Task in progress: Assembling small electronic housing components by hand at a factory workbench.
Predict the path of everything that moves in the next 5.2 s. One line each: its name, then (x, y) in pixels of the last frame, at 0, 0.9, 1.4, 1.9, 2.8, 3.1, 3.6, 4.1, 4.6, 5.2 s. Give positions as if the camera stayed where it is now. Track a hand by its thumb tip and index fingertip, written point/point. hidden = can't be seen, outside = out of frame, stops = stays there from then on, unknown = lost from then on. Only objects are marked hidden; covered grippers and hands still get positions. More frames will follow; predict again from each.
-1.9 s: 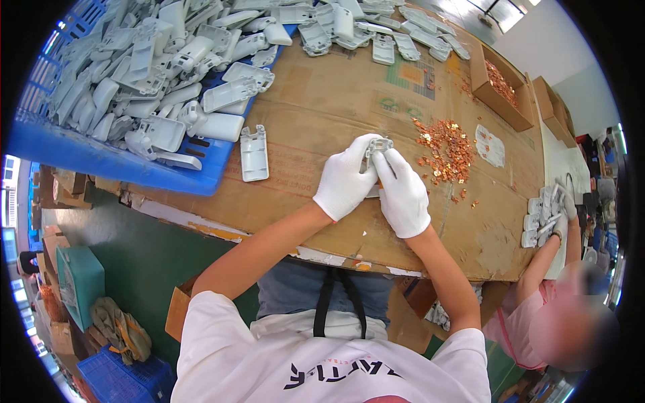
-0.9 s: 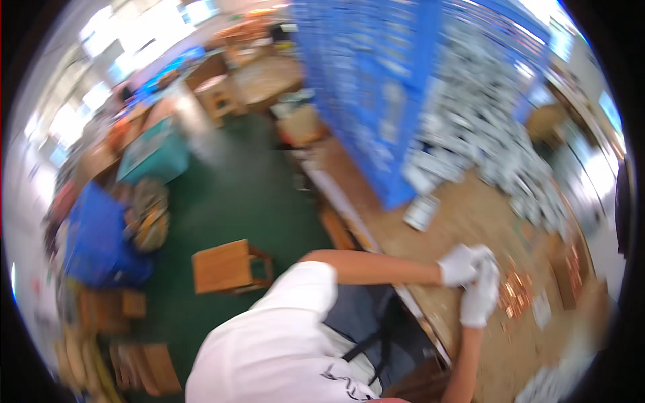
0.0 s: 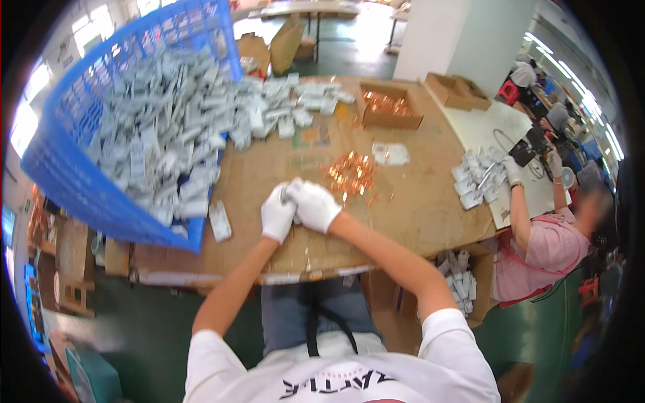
light grey plastic housing: (291, 199) (298, 189) (382, 152) hidden hidden hidden hidden hidden hidden hidden
light grey plastic housing: (286, 126) (286, 126) (286, 126) (285, 133) (305, 176) (305, 176) (298, 178) (281, 239) (306, 235) (314, 229)
small orange-handled tool: hidden hidden hidden (412, 148) (249, 139) (266, 152) (299, 177) (345, 213) (348, 211) (331, 219)
bunch of light grey plastic housings: (249, 125) (249, 125) (249, 125) (249, 125) (247, 142) (238, 168) (258, 165) stops
left hand: (295, 197)/(290, 186) (301, 183)/(303, 170) (322, 159)/(323, 148) (296, 142)/(289, 144) (281, 142)/(274, 133) (263, 173)/(247, 150) (270, 193)/(261, 184) (285, 215)/(279, 204) (304, 223)/(295, 212) (315, 229)/(306, 209)
right hand: (296, 209)/(292, 198) (312, 191)/(301, 183) (391, 162)/(386, 142) (412, 148)/(418, 143) (250, 137)/(246, 127) (243, 163)/(238, 150) (312, 183)/(304, 175) (341, 216)/(336, 206) (350, 206)/(352, 207) (357, 209)/(356, 209)

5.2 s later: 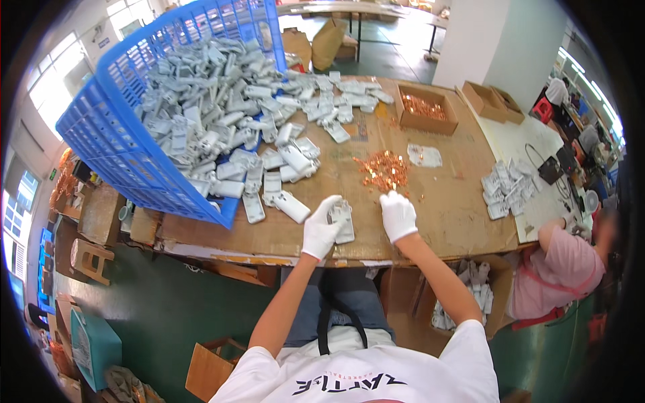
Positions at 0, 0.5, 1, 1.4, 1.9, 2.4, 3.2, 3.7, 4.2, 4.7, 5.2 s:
light grey plastic housing: (343, 222) (342, 225) (352, 226) (353, 221) (357, 222) (356, 213) (367, 208) (356, 216) (354, 216) (391, 205) (489, 164)
small orange-handled tool: (362, 212) (345, 218) (355, 220) (356, 214) (363, 217) (363, 215) (377, 205) (363, 226) (361, 224) (433, 199) (483, 180)
left hand: (346, 219)/(339, 199) (346, 219)/(336, 198) (347, 225)/(346, 206) (346, 212)/(349, 202) (354, 211)/(354, 203) (357, 212)/(355, 209) (363, 210)/(366, 189) (354, 215)/(357, 203) (352, 217)/(354, 202) (372, 233)/(372, 208) (302, 212)/(289, 194)
right hand: (387, 205)/(387, 206) (347, 214)/(345, 209) (354, 218)/(352, 211) (359, 213)/(354, 199) (365, 217)/(362, 201) (366, 218)/(364, 196) (380, 205)/(382, 185) (369, 227)/(362, 209) (361, 228)/(359, 209) (380, 226)/(381, 199) (483, 180)/(482, 173)

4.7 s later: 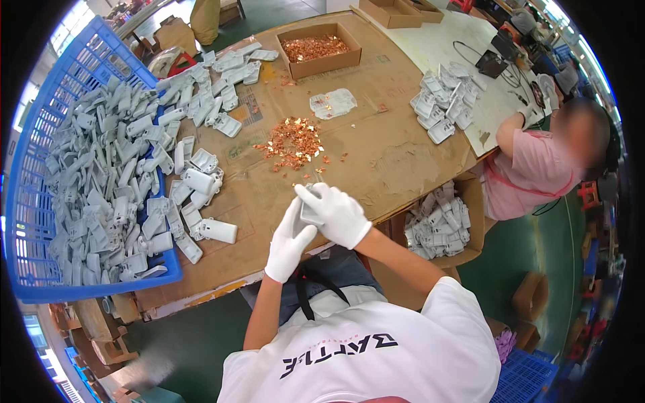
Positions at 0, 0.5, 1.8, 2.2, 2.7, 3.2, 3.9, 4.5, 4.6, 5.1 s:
light grey plastic housing: (310, 208) (421, 90) stops
light grey plastic housing: (217, 231) (217, 229) (266, 217) (263, 208) (279, 211) (287, 207) (282, 216) (282, 214) stops
small orange-handled tool: (365, 154) (419, 107) (343, 164) (270, 206) hidden hidden (283, 204) (295, 210) stops
left hand: (309, 228)/(300, 198) (237, 229)/(218, 217) (246, 204)/(255, 209) (256, 199)/(270, 192) (281, 206)/(271, 199) (288, 206)/(284, 199) (275, 205)/(275, 198) (285, 207)/(283, 202) stops
right hand: (316, 213)/(305, 187) (419, 108)/(415, 100) (338, 167)/(335, 156) (273, 206)/(265, 200) (288, 205)/(279, 197) (294, 207)/(280, 194) (284, 202)/(282, 196) (296, 210)/(292, 203) (295, 208)/(291, 204) (299, 204)/(293, 200)

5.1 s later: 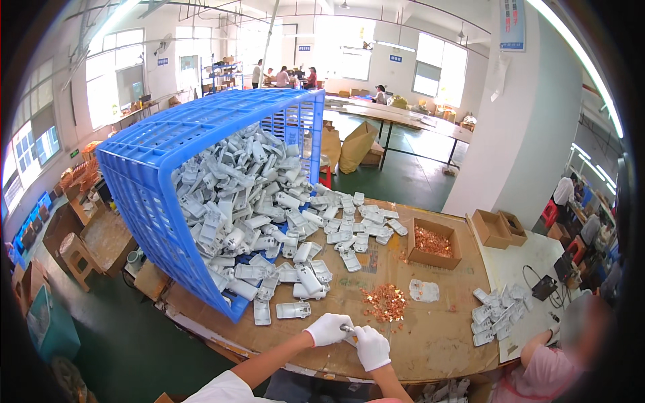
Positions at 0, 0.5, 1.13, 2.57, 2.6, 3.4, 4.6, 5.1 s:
light grey plastic housing: (349, 333) (351, 334) (350, 332) (349, 333) (348, 333) (402, 313) (472, 325) (472, 325)
light grey plastic housing: (293, 309) (293, 309) (293, 309) (293, 309) (293, 309) (293, 309) (296, 322) (288, 332)
small orange-handled tool: (356, 340) (355, 340) (352, 337) hidden hidden (392, 323) (419, 315) (428, 317)
left hand: (348, 331)/(351, 330) (349, 332)/(350, 328) (350, 327)/(352, 319) (346, 330)/(351, 321) (346, 330)/(351, 320) (286, 373)/(293, 358) (301, 333)/(303, 323) (289, 345)/(294, 332)
right hand: (358, 338)/(357, 333) (356, 340)/(358, 336) (353, 337)/(358, 321) (355, 339)/(349, 329) (355, 339)/(349, 329) (399, 324)/(400, 309) (419, 314)/(420, 311) (428, 318)/(428, 315)

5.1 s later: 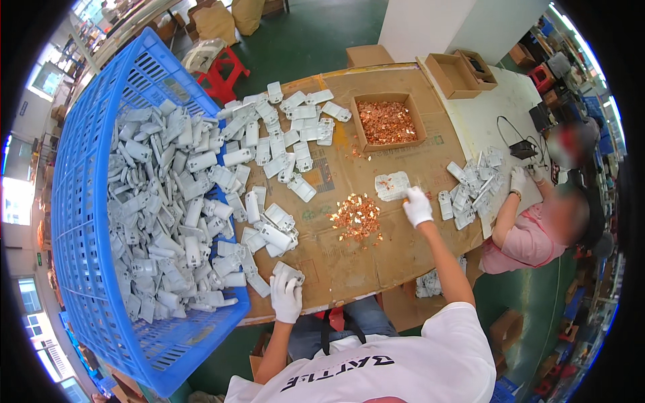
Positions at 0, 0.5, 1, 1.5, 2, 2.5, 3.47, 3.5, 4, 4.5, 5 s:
light grey plastic housing: (289, 274) (290, 272) (296, 265) (308, 243) (306, 252) (318, 261) (329, 256) (329, 256) (308, 265) (295, 284) (291, 289)
small orange-handled tool: (406, 200) (408, 218) hidden hidden hidden hidden hidden hidden hidden (301, 298) (292, 289)
left hand: (297, 289)/(294, 281) (301, 401)/(299, 400) (277, 369)/(276, 367) (252, 353)/(253, 349) (265, 331)/(265, 329) (290, 298)/(290, 296) (293, 292)/(293, 289) (293, 291)/(293, 289) (303, 279)/(308, 265) (289, 303)/(286, 281) (285, 313)/(279, 293)
right hand: (407, 202)/(405, 198) (408, 222)/(405, 214) (293, 287)/(291, 286) (307, 262)/(306, 262) (302, 265)/(299, 262) (319, 262)/(319, 261) (325, 260)/(328, 257) (326, 261)/(328, 258) (308, 283)/(302, 277) (305, 301)/(301, 291) (291, 287)/(293, 276)

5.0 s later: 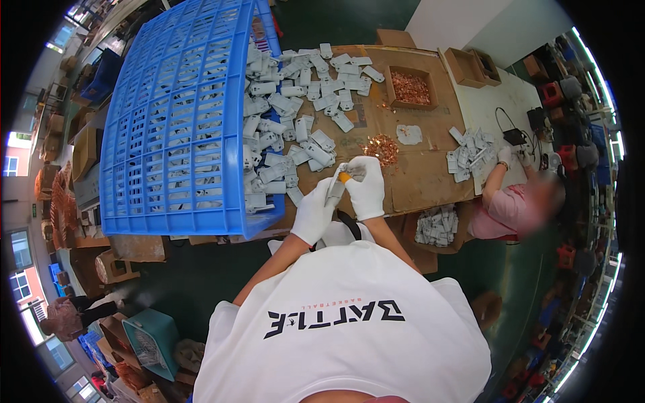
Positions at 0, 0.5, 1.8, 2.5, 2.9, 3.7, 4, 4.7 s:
light grey plastic housing: (339, 182) (332, 221) (364, 219) (372, 221) (371, 222) (394, 184) (396, 184) (389, 183)
small orange-handled tool: (344, 177) (331, 220) (362, 218) (376, 220) (376, 224) (412, 203) (413, 204) (399, 195)
left hand: (334, 199)/(332, 181) (331, 225)/(330, 199) (358, 225)/(358, 210) (373, 220)/(370, 209) (376, 223)/(373, 212) (401, 184)/(398, 165) (403, 184)/(401, 162) (385, 190)/(387, 166)
right hand: (342, 176)/(346, 166) (332, 216)/(329, 206) (363, 218)/(362, 209) (379, 221)/(374, 214) (377, 227)/(368, 218) (403, 197)/(404, 174) (403, 198)/(404, 175) (397, 193)/(396, 173)

